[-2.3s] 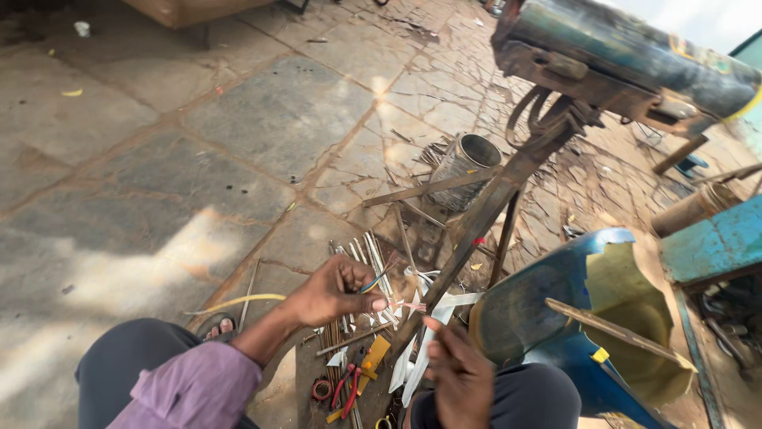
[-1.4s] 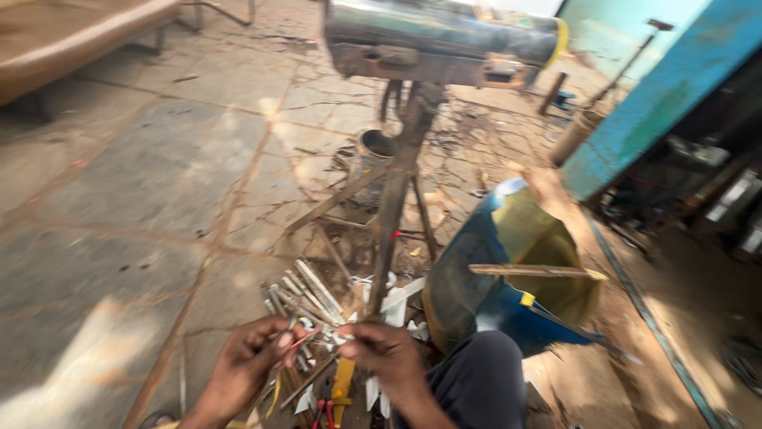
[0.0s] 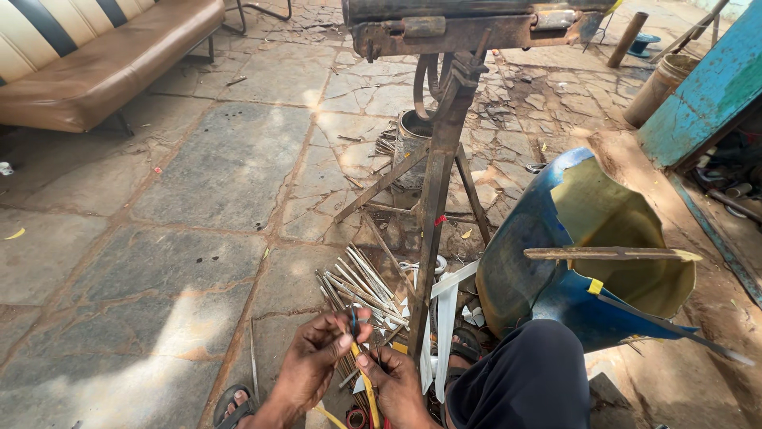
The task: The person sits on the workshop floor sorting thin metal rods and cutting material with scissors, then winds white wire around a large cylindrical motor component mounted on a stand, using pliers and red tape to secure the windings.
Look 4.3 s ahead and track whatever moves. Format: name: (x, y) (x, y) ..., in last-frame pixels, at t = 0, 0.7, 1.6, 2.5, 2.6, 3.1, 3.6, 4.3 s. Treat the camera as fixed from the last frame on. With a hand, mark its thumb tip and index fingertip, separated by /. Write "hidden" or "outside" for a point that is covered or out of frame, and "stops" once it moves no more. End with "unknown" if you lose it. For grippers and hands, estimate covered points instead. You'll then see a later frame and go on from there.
yellow three-core cable: (363, 372) (352, 374) (357, 383) (314, 414) (306, 418) (338, 371) (347, 398) (347, 396)
left hand: (346, 339)/(349, 323) (373, 356)/(371, 347) (370, 360)/(373, 346) (357, 405)/(361, 399) (349, 399)/(357, 392) (336, 325)/(348, 344) (366, 346)/(366, 346) (358, 343)/(362, 343)
right hand: (360, 359)/(358, 367) (394, 348)/(389, 340) (386, 352)/(379, 344) (367, 417)/(355, 404) (375, 418)/(365, 401) (371, 333)/(364, 313) (389, 338)/(382, 329) (387, 335)/(381, 331)

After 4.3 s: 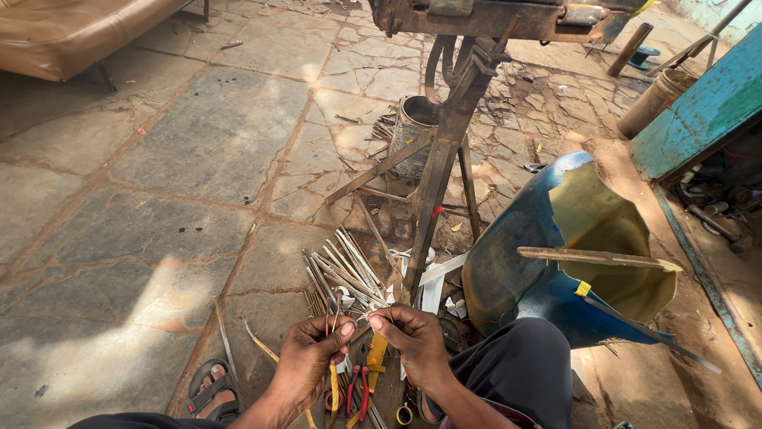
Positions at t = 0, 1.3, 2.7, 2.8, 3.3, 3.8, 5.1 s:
yellow three-core cable: (333, 379) (324, 386) (337, 375) (340, 377) (298, 400) (284, 391) (280, 357)
orange-red handled wire cutter: hidden (415, 367) hidden hidden (408, 375) (434, 303) (455, 323)
left hand: (348, 326)/(352, 327) (354, 335)/(356, 338) (343, 329)/(348, 324) (350, 334)/(352, 330) (340, 335)/(334, 342) (343, 378)/(328, 378) (328, 344)/(315, 356)
right hand: (378, 321)/(372, 317) (386, 320)/(380, 318) (373, 323)/(363, 314) (371, 330)/(360, 320) (429, 292)/(413, 291) (374, 393)/(360, 378) (483, 257)/(463, 251)

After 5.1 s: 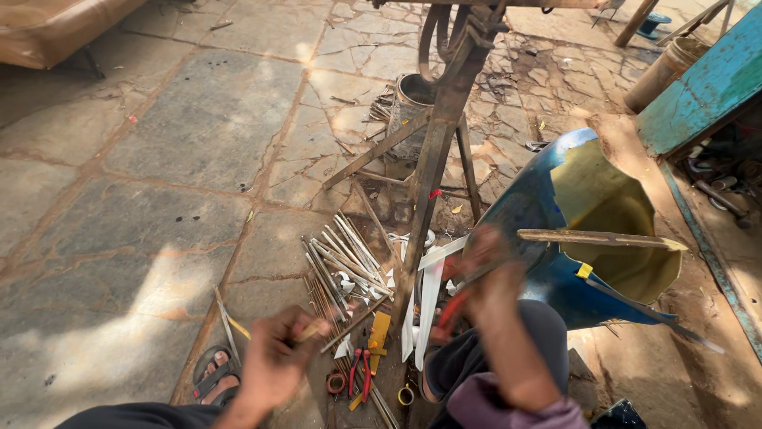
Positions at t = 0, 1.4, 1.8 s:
yellow three-core cable: (280, 341) (347, 330) (337, 336)
left hand: (327, 327)/(315, 339) (321, 294)/(324, 285) (318, 292)/(316, 282)
right hand: (482, 238)/(462, 231) (335, 303)/(326, 320) (328, 302)/(323, 318)

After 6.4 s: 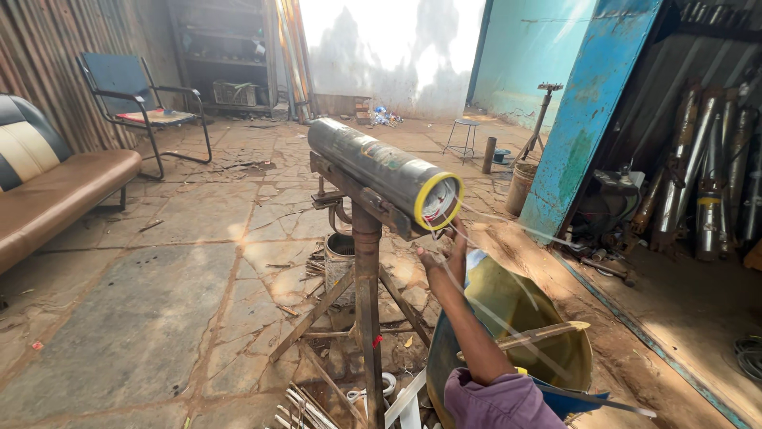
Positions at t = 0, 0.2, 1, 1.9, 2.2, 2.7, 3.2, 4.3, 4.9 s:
yellow three-core cable: hidden hidden outside (358, 391) (356, 387) (358, 377) (363, 376) (361, 377) (359, 382)
steel motor cylinder with yellow rim: (381, 169) (380, 172) (366, 177) stops
rusty swivel clamp cradle: (363, 200) (363, 210) (364, 246) stops
white winding lead wire: hidden (402, 301) (377, 336) (381, 332) (384, 332) (388, 326) (391, 319) (394, 329) (390, 337)
right hand: (421, 251)/(452, 218) (399, 255)/(414, 230) (412, 398)/(399, 384) (409, 416)/(407, 398) (416, 406)/(417, 388) (410, 379)/(409, 370) (415, 385)/(418, 374) (409, 399)/(410, 392) (411, 398)/(421, 397)

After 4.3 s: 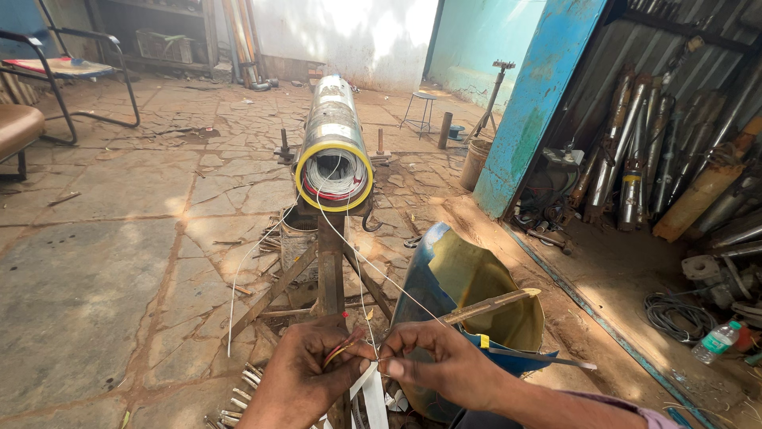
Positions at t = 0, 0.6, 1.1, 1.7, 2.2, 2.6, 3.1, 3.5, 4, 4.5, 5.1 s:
yellow three-core cable: (330, 356) (328, 362) (334, 365) (330, 364) (307, 400) (292, 372) (288, 372) (289, 365) stops
white winding lead wire: (363, 304) (360, 311) (365, 311) (358, 305) (349, 304) (346, 255) (336, 339) (333, 338) (336, 336) stops
left hand: (366, 368)/(373, 361) (357, 374)/(363, 366) (360, 378)/(371, 369) (359, 373)/(365, 365) (345, 370)/(339, 359) (322, 350)/(316, 343) (315, 354)/(314, 341) (317, 351)/(315, 342) (315, 344)/(310, 340) (313, 342)/(310, 339) (317, 346)/(314, 348)
right hand: (386, 377)/(386, 369) (384, 375)/(394, 373) (392, 375)/(391, 371) (382, 365)/(384, 365) (364, 331)/(343, 326) (345, 358)/(329, 340) (340, 357)/(334, 344) (333, 339)/(332, 331) (337, 362)/(336, 339) (335, 339)/(335, 325) (351, 342)/(335, 336)

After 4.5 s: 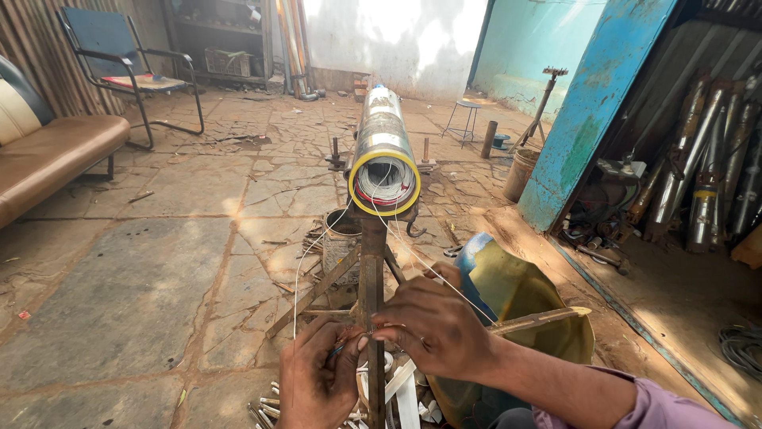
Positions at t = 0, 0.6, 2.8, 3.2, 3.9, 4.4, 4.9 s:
yellow three-core cable: (337, 350) (339, 352) (340, 351) (330, 398) (340, 353) (340, 350) (348, 351)
red and black handled pliers: hidden hidden (399, 415) (391, 356) (399, 352) (404, 358) (404, 368)
white winding lead wire: (379, 330) (377, 329) hidden (400, 282) (408, 292) (414, 280) (412, 284)
left hand: (361, 336)/(358, 333) (363, 340)/(360, 342) (363, 346)/(362, 350) (365, 332)/(365, 340) (371, 344)/(367, 351) (359, 336)/(355, 334) (358, 353)/(366, 332)
right hand: (382, 335)/(382, 321) (397, 339)/(382, 332) outside/(383, 410) (404, 377)/(379, 346) (397, 351)/(384, 338) (426, 389)/(392, 368) (422, 407)/(390, 378)

